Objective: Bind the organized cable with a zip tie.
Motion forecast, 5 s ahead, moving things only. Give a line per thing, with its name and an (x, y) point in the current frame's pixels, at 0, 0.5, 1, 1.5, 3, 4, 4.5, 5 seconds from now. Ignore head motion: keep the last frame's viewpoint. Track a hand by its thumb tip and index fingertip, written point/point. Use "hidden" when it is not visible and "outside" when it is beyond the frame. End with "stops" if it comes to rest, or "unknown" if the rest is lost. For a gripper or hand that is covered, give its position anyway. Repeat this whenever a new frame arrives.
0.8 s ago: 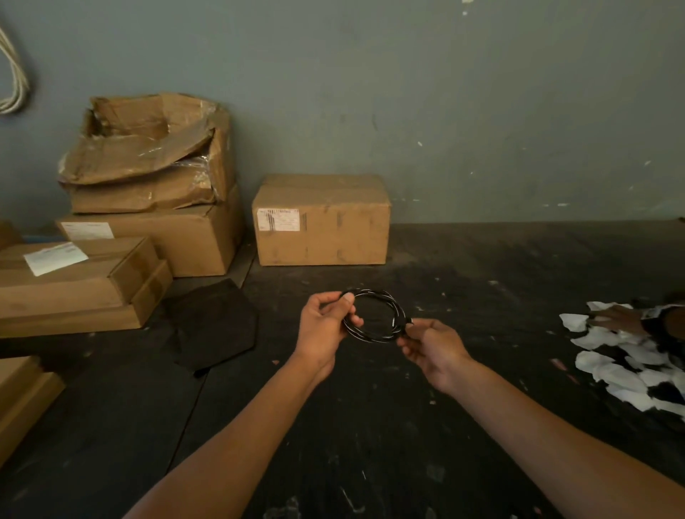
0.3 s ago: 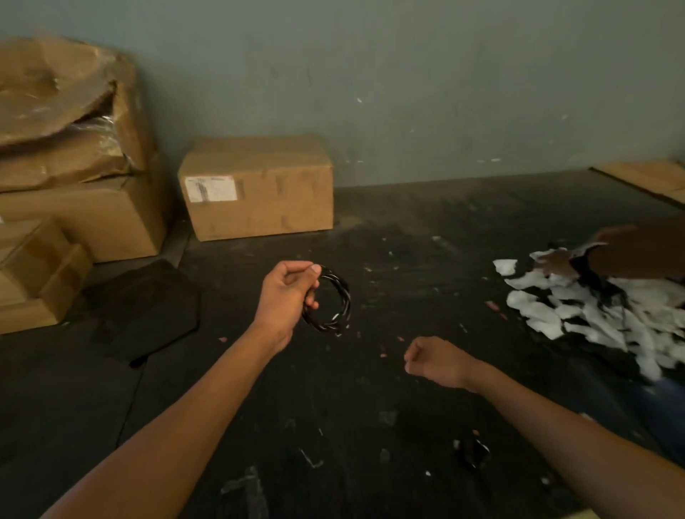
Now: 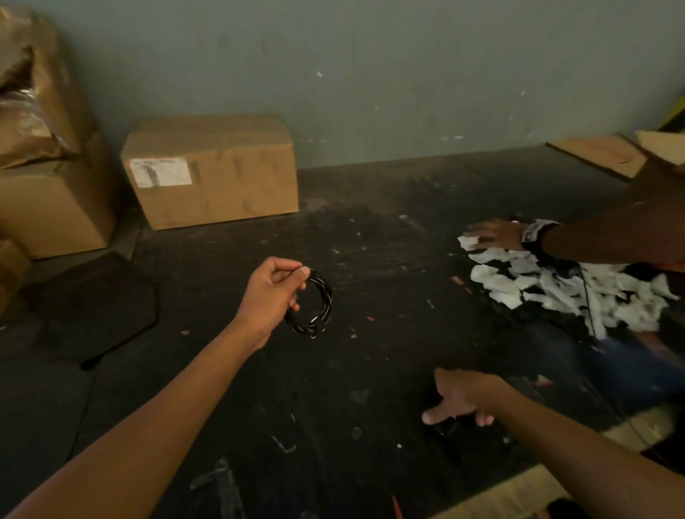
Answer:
coiled black cable: (309, 303) (300, 313) (272, 320) (281, 327) (253, 295) (265, 303) (254, 301) (251, 307)
black zip tie: (445, 425) (377, 363) (280, 275) (273, 275) (273, 300) (265, 300) (238, 274) (241, 280)
left hand: (306, 272)/(302, 268) (299, 285)/(304, 275) (273, 278)/(291, 288) (270, 273)/(292, 291) (252, 275)/(238, 254) (253, 286)/(258, 267) (248, 287)/(227, 260) (249, 297)/(242, 278)
right hand: (427, 416)/(435, 371) (384, 375)/(384, 374) (287, 281)/(284, 279) (283, 274)/(277, 271) (279, 305)/(274, 308) (263, 297)/(256, 296) (261, 300)/(264, 288) (263, 289)/(256, 284)

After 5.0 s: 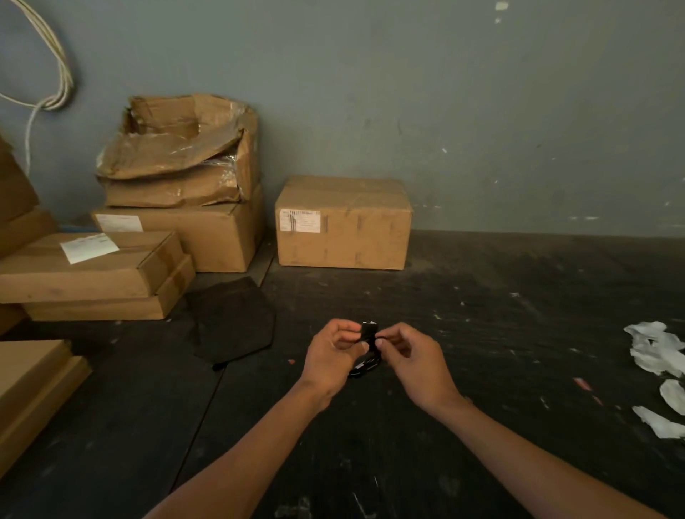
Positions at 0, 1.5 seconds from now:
coiled black cable: (365, 356) (375, 366)
black zip tie: (369, 333) (400, 367)
left hand: (364, 347)/(361, 328) (351, 367)/(352, 354)
right hand: (379, 343)/(374, 337) (411, 366)/(402, 358)

